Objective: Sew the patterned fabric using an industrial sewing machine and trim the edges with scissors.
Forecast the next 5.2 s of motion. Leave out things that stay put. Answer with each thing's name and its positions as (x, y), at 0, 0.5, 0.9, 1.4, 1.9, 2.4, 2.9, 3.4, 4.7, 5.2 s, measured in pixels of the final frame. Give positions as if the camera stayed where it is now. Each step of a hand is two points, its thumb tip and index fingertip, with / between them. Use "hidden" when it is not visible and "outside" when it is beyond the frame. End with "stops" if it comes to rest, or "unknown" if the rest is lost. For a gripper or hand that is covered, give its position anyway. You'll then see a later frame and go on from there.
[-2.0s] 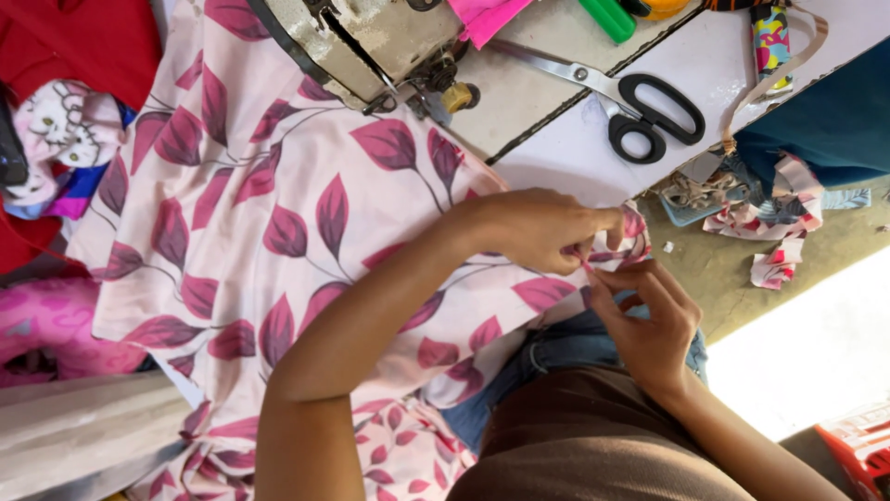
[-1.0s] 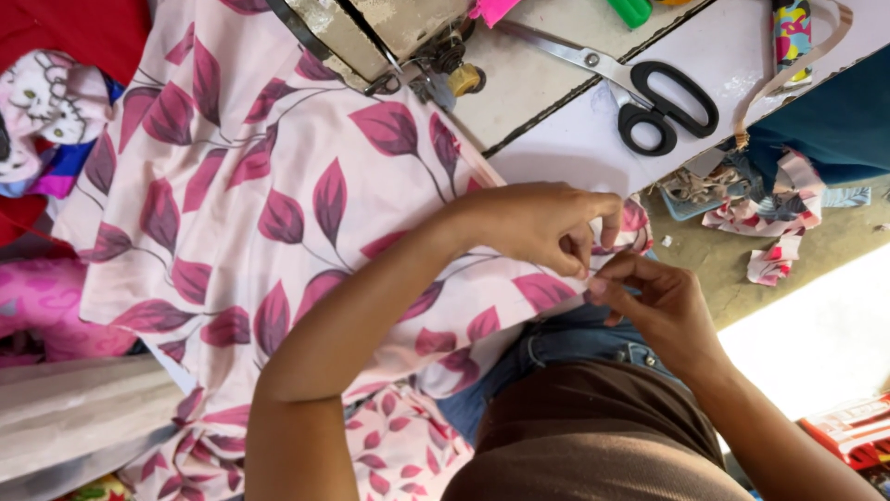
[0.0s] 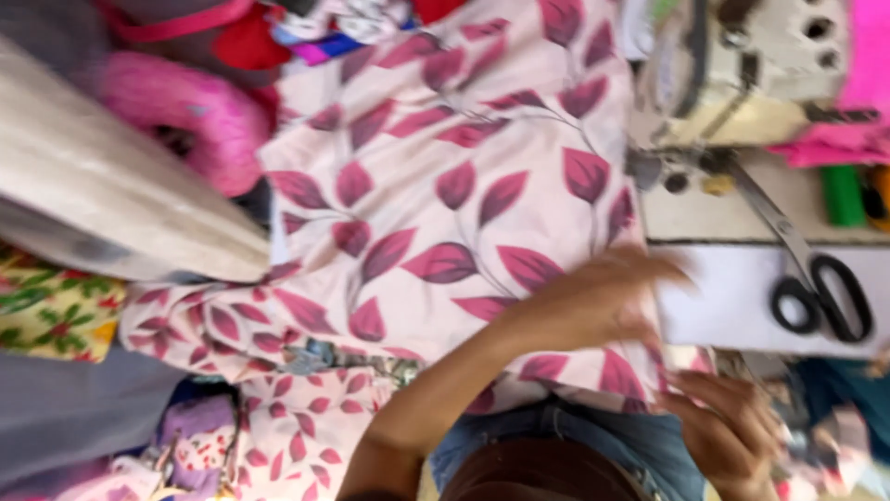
pink leaf-patterned fabric: (452, 202) (445, 209) (450, 216) (446, 221) (455, 225) (463, 230) (472, 234) (468, 232) (474, 198) (484, 192)
left hand: (657, 350)/(694, 286) (503, 243)/(479, 179) (626, 364)/(614, 361) (634, 355)/(617, 348) (638, 330)/(619, 325) (638, 289)/(618, 281) (632, 295)/(623, 281) (632, 307)/(613, 267) (631, 260)/(624, 272) (627, 284)/(632, 281)
right hand: (673, 402)/(661, 403) (619, 387)/(616, 392) (630, 395)/(621, 398) (631, 403)/(620, 405) (638, 406)/(629, 408) (640, 409)/(628, 408) (649, 408)/(636, 408) (649, 383)/(640, 390) (631, 382)/(617, 389) (638, 386)/(617, 384)

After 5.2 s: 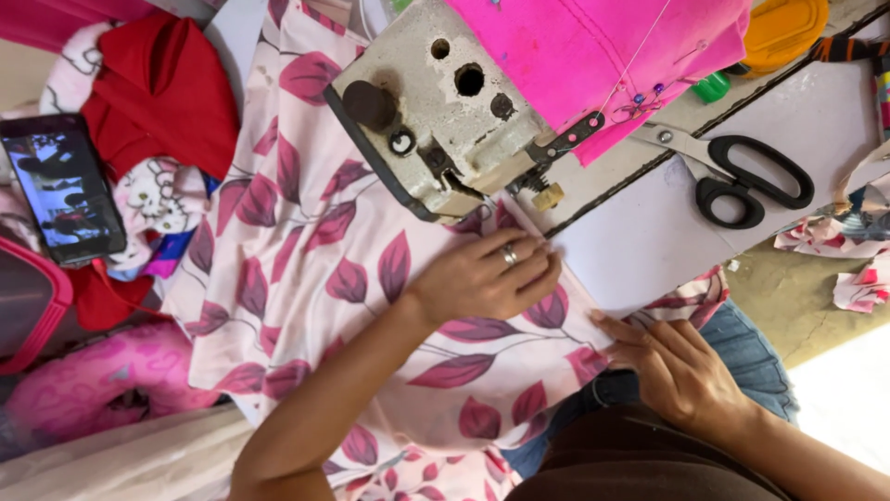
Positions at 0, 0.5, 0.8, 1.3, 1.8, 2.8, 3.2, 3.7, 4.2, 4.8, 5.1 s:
left hand: (553, 267)/(556, 258) (558, 268)/(567, 260) (553, 295)/(573, 257) (506, 231)/(543, 221) (527, 206)/(540, 203) (522, 221)/(539, 216) (544, 234)/(543, 224) (542, 236)/(545, 229) (532, 261)/(545, 231) (517, 248)/(539, 236) (512, 198)/(529, 191)
right hand: (633, 355)/(617, 357) (634, 345)/(616, 349) (632, 327)/(596, 294) (637, 337)/(588, 283) (639, 341)/(590, 288) (632, 346)/(587, 290) (626, 346)/(586, 290) (626, 344)/(586, 290) (626, 340)/(585, 284) (658, 318)/(591, 284) (665, 313)/(589, 276)

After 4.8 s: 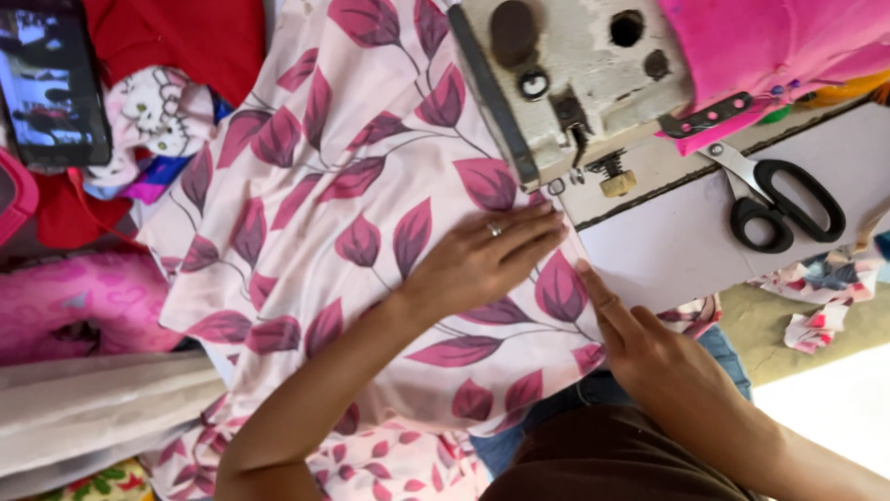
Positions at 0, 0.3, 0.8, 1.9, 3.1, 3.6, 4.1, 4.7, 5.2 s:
left hand: (536, 242)/(562, 234) (540, 190)/(559, 186) (557, 198)/(541, 205) (550, 225)/(558, 203) (540, 211)/(545, 204) (566, 257)/(553, 203) (571, 257)/(572, 202) (575, 257)/(569, 203) (573, 250)/(564, 202)

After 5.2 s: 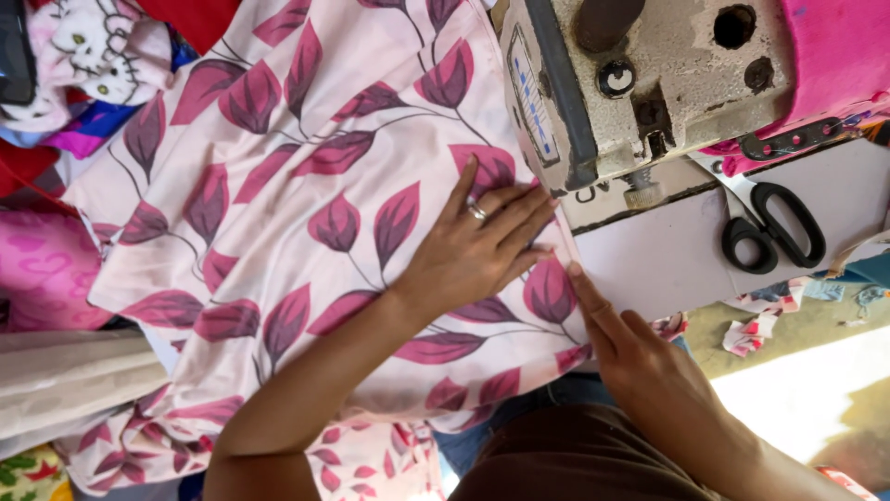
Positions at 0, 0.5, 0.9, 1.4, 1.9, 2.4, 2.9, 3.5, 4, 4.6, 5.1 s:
left hand: (558, 252)/(555, 202) (555, 244)/(549, 204) (542, 231)/(543, 198) (547, 229)/(541, 206) (550, 235)/(548, 209) (542, 241)/(554, 210) (546, 245)/(554, 217) (546, 248)/(550, 217) (544, 247)/(543, 217) (537, 235)/(534, 203) (535, 227)/(537, 209)
right hand: (641, 341)/(578, 286) (652, 338)/(581, 283) (655, 332)/(583, 279) (646, 333)/(584, 280) (644, 335)/(588, 281) (638, 329)/(588, 281) (642, 331)/(588, 281) (645, 332)/(592, 283) (646, 329)/(591, 280) (632, 317)/(589, 271) (626, 306)/(589, 260)

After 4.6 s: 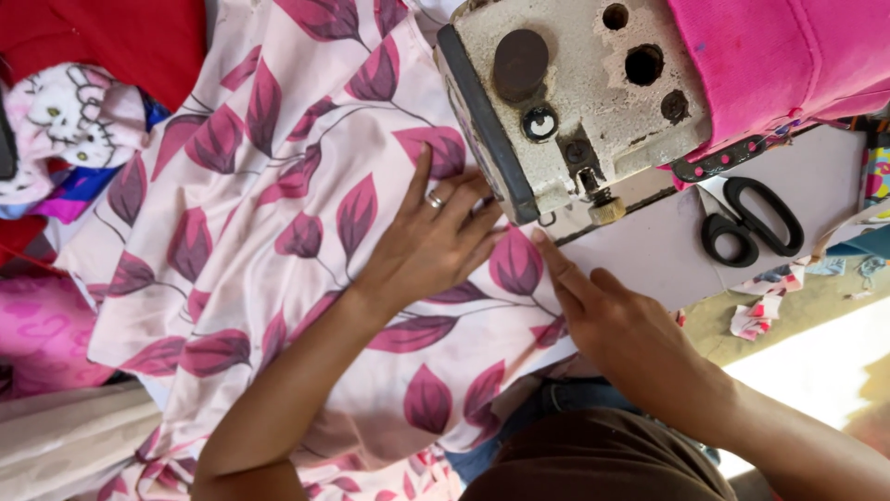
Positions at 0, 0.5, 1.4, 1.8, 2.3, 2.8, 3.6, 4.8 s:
pink leaf-patterned fabric: (311, 248) (314, 247) (317, 246) (314, 242) (320, 246) (344, 223) stops
left hand: (505, 235)/(499, 204) (503, 228)/(501, 210) (504, 224)/(504, 210) (499, 219)/(503, 209) (504, 209)/(515, 188) (571, 199)/(574, 163) (571, 195)/(580, 158) (568, 206)/(592, 189)
right hand: (608, 304)/(561, 265) (602, 295)/(560, 254) (608, 288)/(560, 250) (597, 288)/(554, 247) (578, 251)/(557, 227) (611, 233)/(617, 176) (621, 230)/(622, 181) (608, 214)/(609, 160)

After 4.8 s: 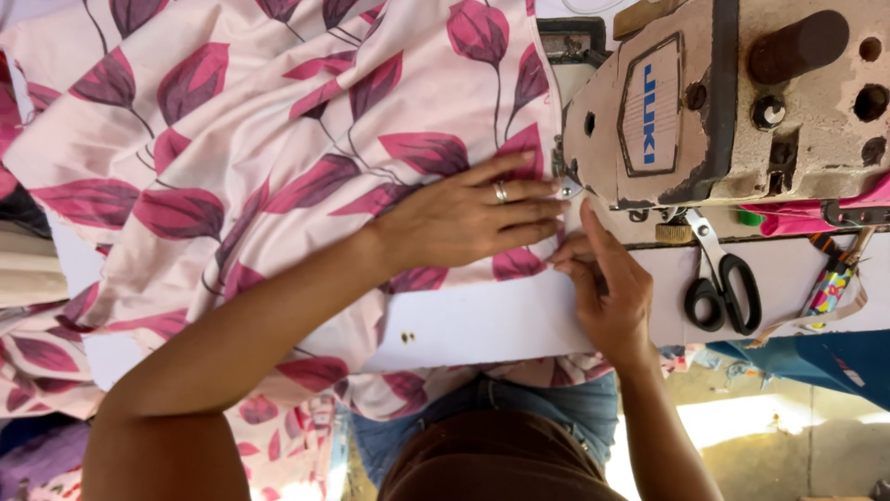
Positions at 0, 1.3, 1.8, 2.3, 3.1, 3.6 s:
pink leaf-patterned fabric: (306, 160) (323, 156) (325, 154) (328, 170) (337, 183) (350, 177)
left hand: (534, 234)/(560, 227) (545, 266)/(568, 253) (547, 265)/(572, 251) (540, 272)/(567, 244) (533, 261)/(539, 240) (530, 245)/(540, 201)
right hand: (562, 256)/(584, 208) (567, 296)/(573, 269) (555, 301)/(572, 271) (555, 294)/(569, 263) (552, 278)/(567, 255) (552, 278)/(563, 262)

